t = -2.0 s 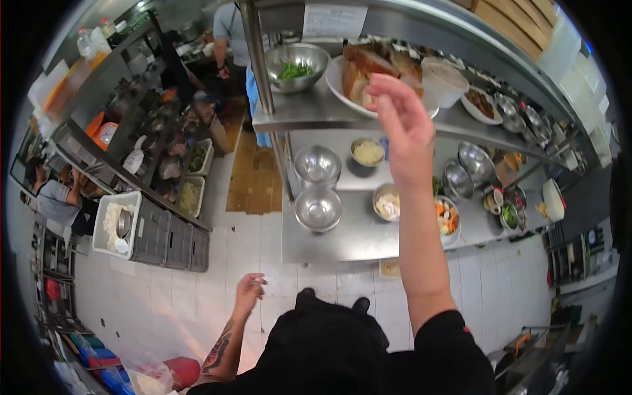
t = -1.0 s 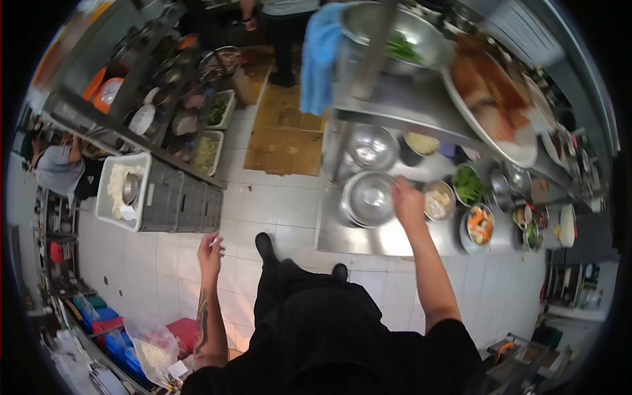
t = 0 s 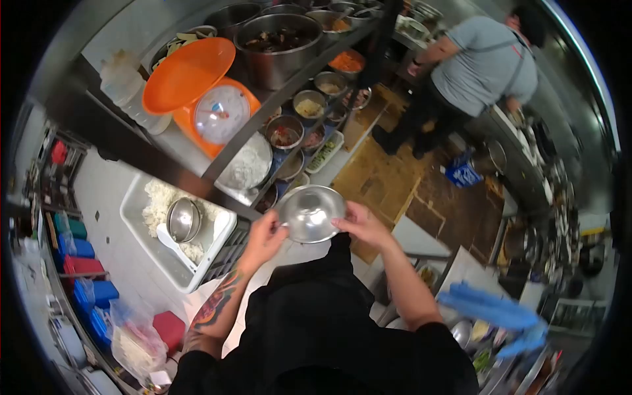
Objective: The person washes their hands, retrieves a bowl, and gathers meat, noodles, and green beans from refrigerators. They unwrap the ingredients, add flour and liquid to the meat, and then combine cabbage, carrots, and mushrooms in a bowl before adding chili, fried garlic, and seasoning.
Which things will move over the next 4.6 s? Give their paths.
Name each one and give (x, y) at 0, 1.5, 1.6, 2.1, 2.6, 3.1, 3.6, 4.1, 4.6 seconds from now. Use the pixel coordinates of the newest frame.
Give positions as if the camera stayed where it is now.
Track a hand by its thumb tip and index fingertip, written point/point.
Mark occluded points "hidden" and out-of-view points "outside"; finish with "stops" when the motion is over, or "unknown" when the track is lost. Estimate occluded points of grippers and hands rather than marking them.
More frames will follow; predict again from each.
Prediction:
small steel mixing bowl: (311, 213) (314, 160) (315, 160) (297, 141) (292, 129) (298, 144) (298, 146) (302, 142) (301, 139)
left hand: (285, 226)/(278, 223) (311, 178)/(313, 182) (311, 177)/(315, 182) (291, 157)/(295, 164) (282, 140)/(287, 147) (292, 160)/(296, 164) (293, 162)/(297, 168) (296, 160)/(300, 166) (295, 156)/(298, 162)
right hand: (334, 218)/(336, 215) (280, 93)/(278, 92) (279, 93)/(278, 92) (280, 91)/(277, 90) (285, 88)/(282, 84) (274, 108)/(269, 104) (275, 104)/(272, 101) (275, 100)/(269, 94) (278, 98)/(272, 92)

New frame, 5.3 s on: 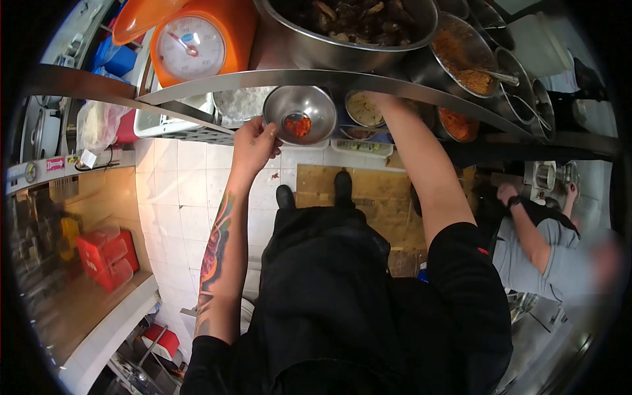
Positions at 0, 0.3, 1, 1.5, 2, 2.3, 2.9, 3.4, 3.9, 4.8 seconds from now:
small steel mixing bowl: (299, 116) (304, 109) (293, 123) (301, 109) (308, 114) (318, 149) (408, 162) (432, 147) (439, 150) (438, 151)
metal spoon: (498, 76) (498, 76) (498, 76) (498, 76) (498, 76) (498, 76) (494, 70) (485, 67) (486, 65) (486, 61)
left hand: (275, 123)/(274, 132) (282, 113)/(280, 124) (267, 134)/(269, 139) (277, 114)/(277, 124) (279, 124)/(281, 131) (283, 154)/(289, 156) (355, 157)/(352, 163) (381, 134)/(372, 144) (392, 130)/(380, 144) (389, 128)/(376, 140)
right hand: (347, 62)/(351, 52) (363, 68)/(368, 59) (346, 63)/(349, 56) (366, 70)/(367, 66) (393, 118)/(388, 112) (467, 134)/(468, 132) (522, 84)/(526, 85) (511, 74)/(505, 78) (491, 73)/(489, 75) (510, 64)/(504, 66)

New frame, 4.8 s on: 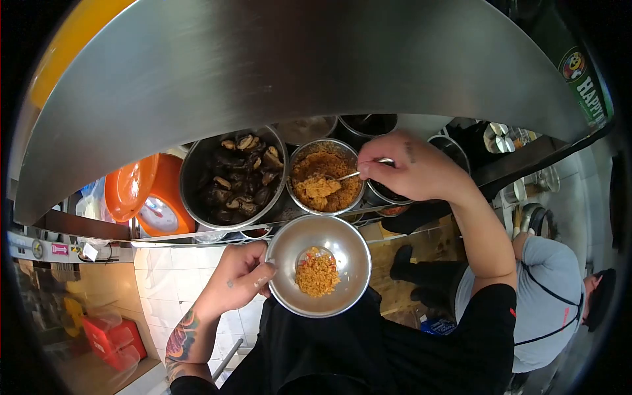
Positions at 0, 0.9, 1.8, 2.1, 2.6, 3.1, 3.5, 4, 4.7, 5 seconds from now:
small steel mixing bowl: (318, 266) (322, 265) (302, 262) (302, 263) (310, 264) (310, 265) (308, 267) (159, 320) outside outside
metal spoon: (346, 177) (351, 220) hidden hidden (346, 215) (359, 253) (374, 221) hidden hidden hidden
left hand: (273, 263)/(268, 271) (277, 261)/(271, 269) (260, 261)/(259, 268) (261, 262)/(261, 267) (266, 264)/(262, 272) (266, 264)/(265, 272) (265, 273)/(268, 278) (150, 329)/(155, 329) outside outside
right hand: (367, 169)/(366, 170) (391, 215)/(390, 212) (330, 93)/(327, 87) (351, 79)/(352, 76) (387, 210)/(388, 213) (384, 253)/(385, 247) (398, 215)/(393, 215) (321, 342)/(306, 341) (148, 282)/(150, 280) (91, 350)/(90, 348)

